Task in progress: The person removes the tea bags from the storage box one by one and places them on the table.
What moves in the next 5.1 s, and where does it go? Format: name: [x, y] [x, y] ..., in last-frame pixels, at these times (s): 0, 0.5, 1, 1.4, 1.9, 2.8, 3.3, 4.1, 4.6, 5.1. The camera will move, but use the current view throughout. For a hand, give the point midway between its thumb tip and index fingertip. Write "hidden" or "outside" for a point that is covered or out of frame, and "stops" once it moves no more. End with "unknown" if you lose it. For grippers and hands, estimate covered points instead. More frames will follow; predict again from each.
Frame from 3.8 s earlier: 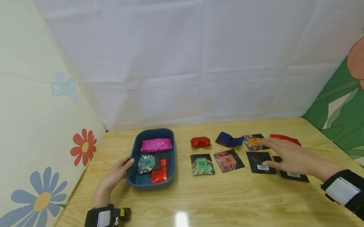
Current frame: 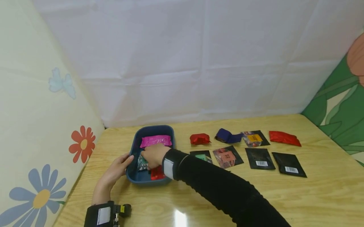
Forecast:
floral tea packet with teal label: [143, 162] [143, 165] [144, 165] [142, 164] [145, 162] [154, 169] [162, 181] [199, 199] [204, 197] [205, 197]
blue plastic storage box: [151, 156] [151, 156] [151, 156] [151, 156] [151, 156] [151, 156] [151, 156] [151, 156] [151, 156] [154, 164]
left hand: [141, 155] [141, 155] [141, 154] [141, 155] [141, 154] [141, 154] [141, 155] [140, 155] [141, 156] [143, 162]
right hand: [153, 164] [156, 167] [156, 168] [153, 164] [153, 161] [161, 169] [170, 182] [203, 199] [208, 200] [209, 200]

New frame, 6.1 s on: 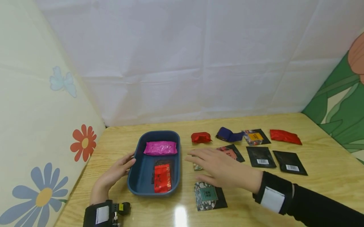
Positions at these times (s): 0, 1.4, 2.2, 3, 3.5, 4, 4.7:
flat red tea packet: [163, 178] [163, 178] [158, 179] [156, 180] [156, 181] [155, 174] [194, 173]
right hand: [196, 169] [161, 181] [164, 184] [158, 171] [166, 179] [170, 174] [210, 171]

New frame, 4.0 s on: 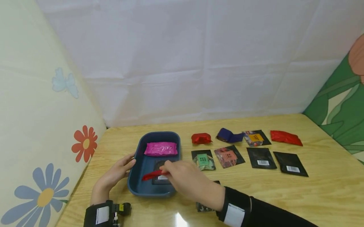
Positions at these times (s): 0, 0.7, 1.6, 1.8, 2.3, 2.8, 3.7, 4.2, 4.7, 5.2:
flat red tea packet: [155, 175] [193, 173] [233, 181] [237, 184] [242, 188] [243, 188] [237, 191] stops
right hand: [170, 175] [210, 172] [249, 176] [254, 176] [259, 179] [263, 177] [237, 167] [198, 159] [170, 153] [164, 152]

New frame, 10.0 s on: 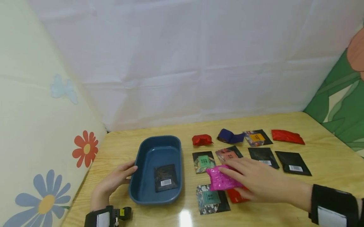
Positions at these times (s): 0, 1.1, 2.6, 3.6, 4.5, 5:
pink tea packet: [224, 178] [270, 176] [278, 187] [292, 182] stops
right hand: [233, 180] [277, 181] [284, 189] [203, 184] [162, 182] [168, 185]

